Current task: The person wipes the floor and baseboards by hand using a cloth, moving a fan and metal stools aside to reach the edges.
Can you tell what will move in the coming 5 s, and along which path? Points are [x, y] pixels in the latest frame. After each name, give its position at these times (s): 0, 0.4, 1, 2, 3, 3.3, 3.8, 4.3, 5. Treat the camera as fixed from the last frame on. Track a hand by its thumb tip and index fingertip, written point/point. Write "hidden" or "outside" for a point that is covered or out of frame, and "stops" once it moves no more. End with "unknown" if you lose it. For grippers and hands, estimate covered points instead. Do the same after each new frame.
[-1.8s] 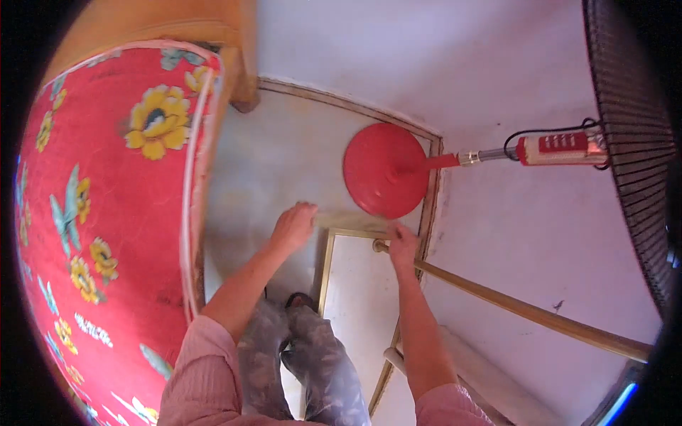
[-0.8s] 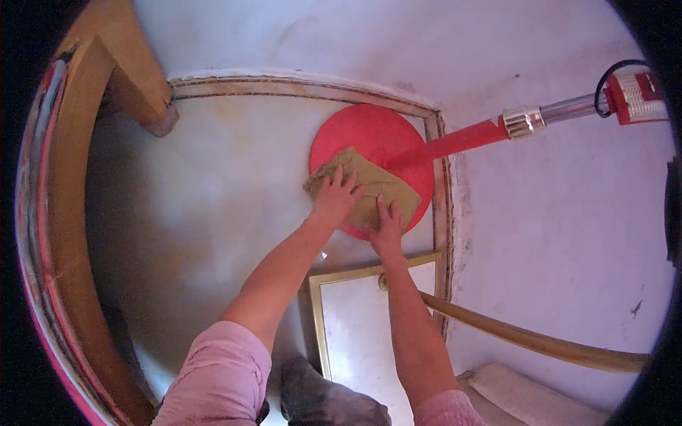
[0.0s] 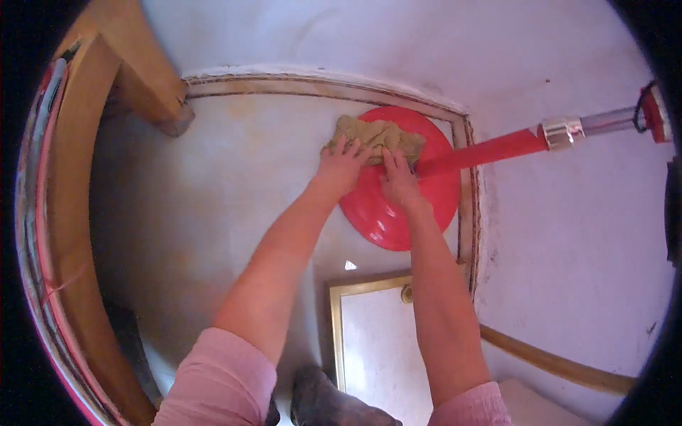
olive-brown cleaning cloth: [374, 140] [344, 169] [280, 154] [223, 220] [261, 311] [262, 313] [266, 303] [263, 303] [283, 374]
left hand: [353, 163]/[371, 140] [317, 194]/[325, 180] [281, 179]/[276, 148] [221, 239]/[205, 218] [249, 335]/[254, 323] [248, 322]/[254, 311] [255, 307]/[260, 295] [249, 312]/[251, 297] [276, 377]/[281, 368]
right hand: [387, 166]/[389, 144] [349, 214]/[345, 185] [301, 196]/[303, 168] [247, 262]/[242, 238] [283, 334]/[273, 321] [285, 330]/[277, 318] [293, 334]/[282, 314] [293, 326]/[273, 305] [311, 386]/[299, 375]

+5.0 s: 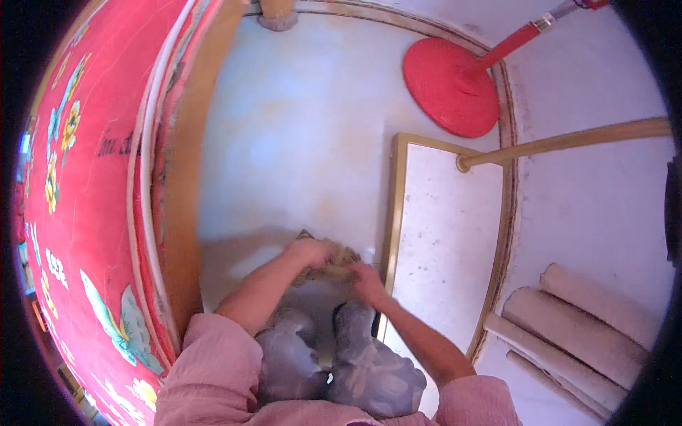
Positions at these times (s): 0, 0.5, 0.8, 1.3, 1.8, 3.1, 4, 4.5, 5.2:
olive-brown cleaning cloth: [329, 261] [436, 155] [436, 178] [453, 232] [472, 185] [439, 201] [382, 145] [343, 244] [227, 143]
left hand: [321, 264]/[328, 257] [422, 180]/[429, 156] [413, 212]/[426, 193] [419, 259]/[437, 247] [445, 208]/[459, 195] [410, 213]/[424, 197] [357, 181]/[356, 166] [331, 266]/[328, 250] [232, 159]/[212, 153]
right hand: [356, 279]/[347, 263] [442, 180]/[439, 163] [428, 204]/[436, 183] [439, 255]/[452, 239] [467, 196]/[476, 179] [422, 216]/[437, 198] [369, 172]/[375, 158] [338, 282]/[343, 258] [322, 226]/[318, 200]

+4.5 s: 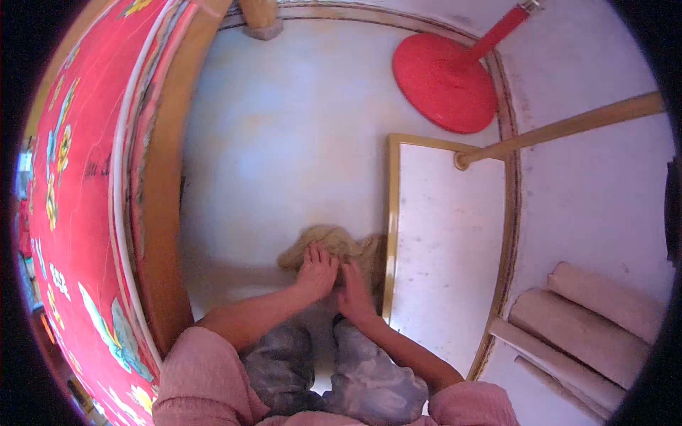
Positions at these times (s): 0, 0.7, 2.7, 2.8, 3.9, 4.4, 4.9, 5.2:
olive-brown cleaning cloth: [335, 252] [216, 152] [316, 247] [318, 248] [337, 258] [336, 292] stops
left hand: [327, 274]/[323, 258] [222, 169]/[203, 163] [310, 267]/[298, 252] [315, 275]/[303, 258] [338, 287]/[340, 264] [299, 391]/[299, 384] outside outside
right hand: [334, 290]/[338, 266] [313, 234]/[307, 207] [320, 241]/[317, 212] [324, 250]/[319, 223] [353, 298]/[354, 271] [397, 409]/[395, 402] outside outside

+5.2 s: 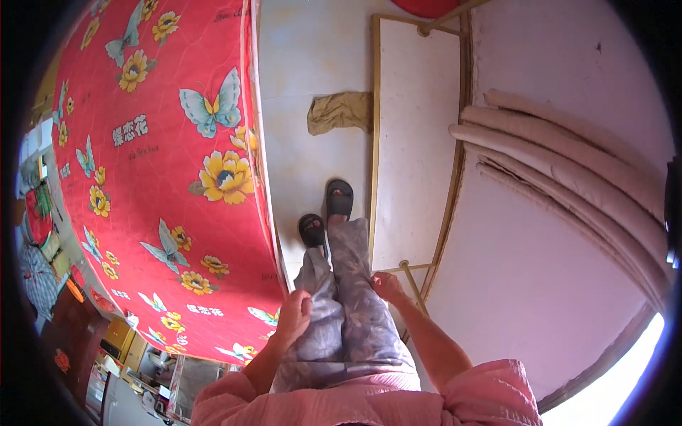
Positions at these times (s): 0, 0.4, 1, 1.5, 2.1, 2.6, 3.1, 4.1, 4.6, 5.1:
olive-brown cleaning cloth: [340, 112] [340, 112] [340, 112] [341, 107] [329, 175] [406, 111] [395, 191] [430, 143] [396, 230] [399, 161]
left hand: [308, 301]/[308, 297] [325, 374]/[322, 366] [364, 227]/[358, 233] [324, 130]/[330, 113] [318, 178]/[321, 172] [381, 120]/[388, 111] [381, 208]/[384, 204] [405, 156]/[416, 149] [378, 234]/[379, 235] [381, 159]/[390, 159]
right hand: [373, 279]/[372, 278] [351, 351]/[349, 350] [372, 230]/[362, 223] [358, 124]/[357, 106] [335, 179]/[330, 169] [415, 124]/[409, 111] [402, 206]/[397, 199] [440, 167]/[436, 148] [396, 244]/[397, 234] [409, 175]/[405, 161]

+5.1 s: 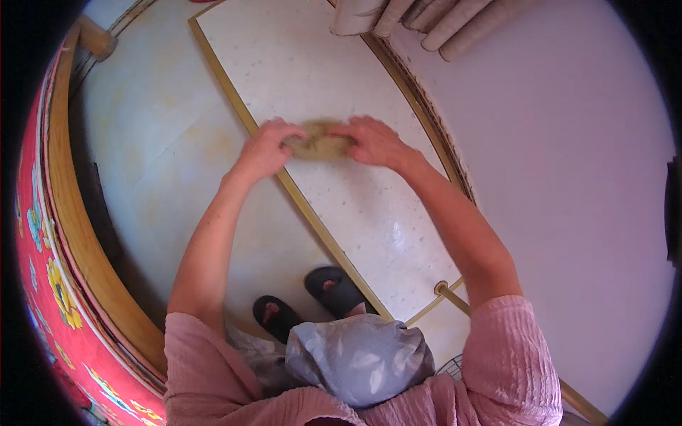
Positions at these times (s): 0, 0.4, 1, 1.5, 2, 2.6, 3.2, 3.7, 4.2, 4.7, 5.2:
olive-brown cleaning cloth: [318, 141] [363, 221] [418, 165] [431, 217] [397, 267] [375, 219] [447, 239] [361, 219] [394, 291] [339, 146] [376, 244]
left hand: [290, 157]/[307, 149] [338, 253]/[344, 244] [387, 182]/[402, 173] [408, 237]/[416, 230] [372, 252]/[380, 255] [340, 252]/[359, 228] [418, 255]/[428, 247] [331, 239]/[340, 233] [369, 300]/[370, 297] [305, 181]/[320, 165] [352, 257]/[356, 251]
right hand: [353, 154]/[334, 138] [379, 245]/[364, 237] [445, 179]/[431, 171] [438, 239]/[447, 218] [413, 271]/[406, 256] [388, 244]/[381, 230] [449, 250]/[468, 248] [370, 244]/[376, 220] [395, 309]/[398, 294] [352, 162]/[347, 143] [383, 267]/[388, 250]

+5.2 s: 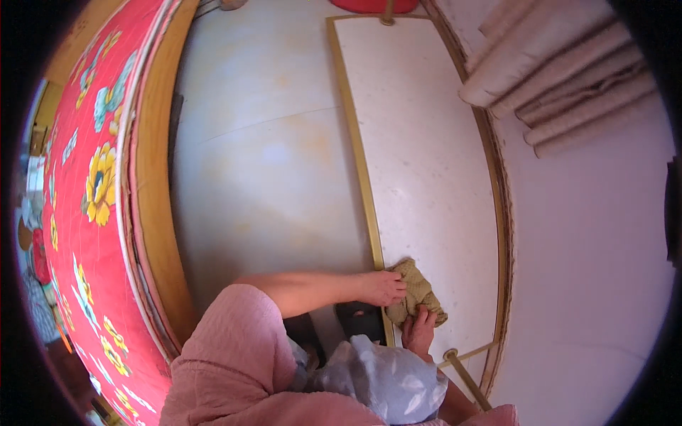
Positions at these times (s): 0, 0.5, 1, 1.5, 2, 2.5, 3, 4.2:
olive-brown cleaning cloth: [413, 294] [337, 107] [285, 125] [223, 220] [309, 207] [311, 154] [314, 244] [280, 299]
left hand: [387, 297]/[393, 293] [313, 130]/[324, 119] [286, 140]/[287, 125] [228, 229]/[214, 224] [326, 246]/[316, 227] [319, 184]/[324, 164] [327, 284]/[336, 269] outside
right hand: [410, 317]/[421, 303] [355, 131]/[355, 111] [303, 159]/[301, 137] [249, 240]/[236, 227] [332, 217]/[330, 202] [333, 164]/[333, 146] [352, 273]/[351, 252] outside

